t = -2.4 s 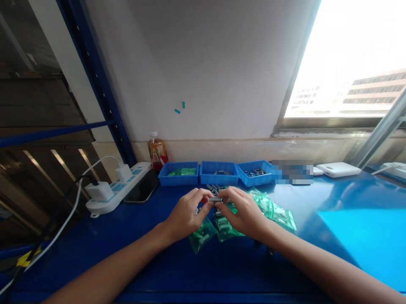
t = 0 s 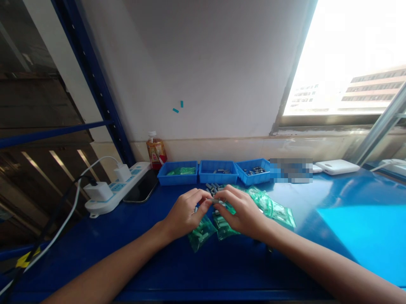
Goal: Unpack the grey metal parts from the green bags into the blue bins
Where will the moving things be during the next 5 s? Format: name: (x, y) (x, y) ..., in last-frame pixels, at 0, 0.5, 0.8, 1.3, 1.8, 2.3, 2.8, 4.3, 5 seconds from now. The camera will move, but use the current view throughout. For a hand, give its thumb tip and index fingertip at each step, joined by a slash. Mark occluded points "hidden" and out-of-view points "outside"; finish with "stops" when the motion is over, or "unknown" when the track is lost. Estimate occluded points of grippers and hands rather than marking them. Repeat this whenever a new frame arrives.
right hand: (216, 205)/(214, 202) (217, 205)/(215, 197) (217, 203)/(216, 201) (233, 171)/(235, 167) (226, 194)/(216, 194) (215, 201)/(214, 199) stops

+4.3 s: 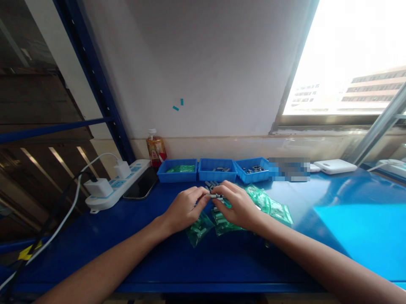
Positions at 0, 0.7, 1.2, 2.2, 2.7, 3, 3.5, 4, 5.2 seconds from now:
left hand: (209, 197)/(211, 200) (209, 196)/(210, 198) (209, 198)/(210, 195) (209, 198)/(211, 195) (210, 198)/(211, 198) (211, 202)/(211, 191) stops

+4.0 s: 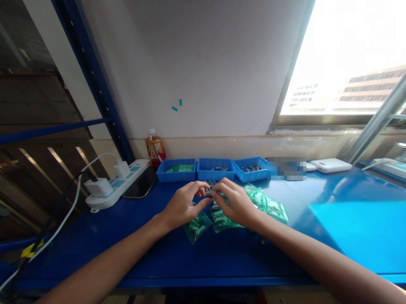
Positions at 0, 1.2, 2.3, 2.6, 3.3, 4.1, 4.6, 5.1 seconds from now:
small grey metal part: (209, 193) (210, 193) (211, 193) (212, 185) hidden hidden hidden hidden
left hand: (210, 199)/(209, 190) (208, 199)/(209, 191) (207, 195)/(208, 194) (208, 195)/(209, 192) (203, 200)/(204, 200) (207, 195)/(209, 190) (207, 193)/(209, 194) (208, 200)/(208, 201)
right hand: (213, 195)/(211, 194) (213, 196)/(211, 195) (211, 198)/(211, 192) (215, 188)/(214, 185) (229, 170)/(230, 167) (212, 194)/(212, 196) (210, 199)/(208, 191) (212, 199)/(209, 198)

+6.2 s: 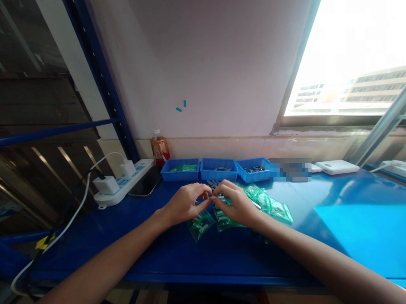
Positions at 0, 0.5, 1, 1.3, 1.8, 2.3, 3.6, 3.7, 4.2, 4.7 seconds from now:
small grey metal part: hidden hidden hidden hidden (200, 205) (206, 201) (211, 198) stops
left hand: (212, 201)/(211, 197) (210, 197)/(212, 199) (196, 202)/(198, 204) (196, 207)/(198, 204) (198, 206)/(198, 205) (205, 204)/(207, 202) (210, 202)/(210, 198) stops
right hand: (213, 198)/(215, 199) (213, 201)/(212, 198) (252, 166)/(252, 168) (225, 193)/(226, 199) (216, 198)/(222, 203) (213, 206)/(211, 200) (214, 199)/(220, 204) (214, 199)/(220, 203) (214, 198)/(218, 202) (214, 198)/(216, 200)

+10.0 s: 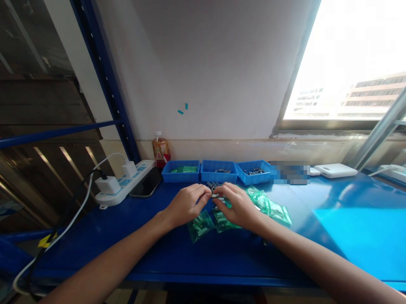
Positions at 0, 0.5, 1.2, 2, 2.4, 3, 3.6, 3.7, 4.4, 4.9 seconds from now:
small grey metal part: (214, 195) (214, 194) (213, 196) (230, 176) (235, 173) hidden hidden hidden hidden hidden
left hand: (210, 196)/(212, 199) (211, 197)/(212, 195) (211, 201)/(212, 195) (206, 204)/(209, 196) (191, 200)/(191, 197) (206, 198)/(204, 199) (213, 201)/(212, 191) (213, 201)/(211, 192) (211, 197)/(211, 194) (211, 201)/(214, 194)
right hand: (215, 200)/(214, 196) (214, 199)/(214, 195) (216, 197)/(217, 197) (231, 178)/(232, 177) (235, 174)/(237, 173) (234, 175)/(235, 176) (216, 201)/(213, 199) (216, 201)/(212, 200) (219, 198)/(212, 195) (217, 198)/(214, 196)

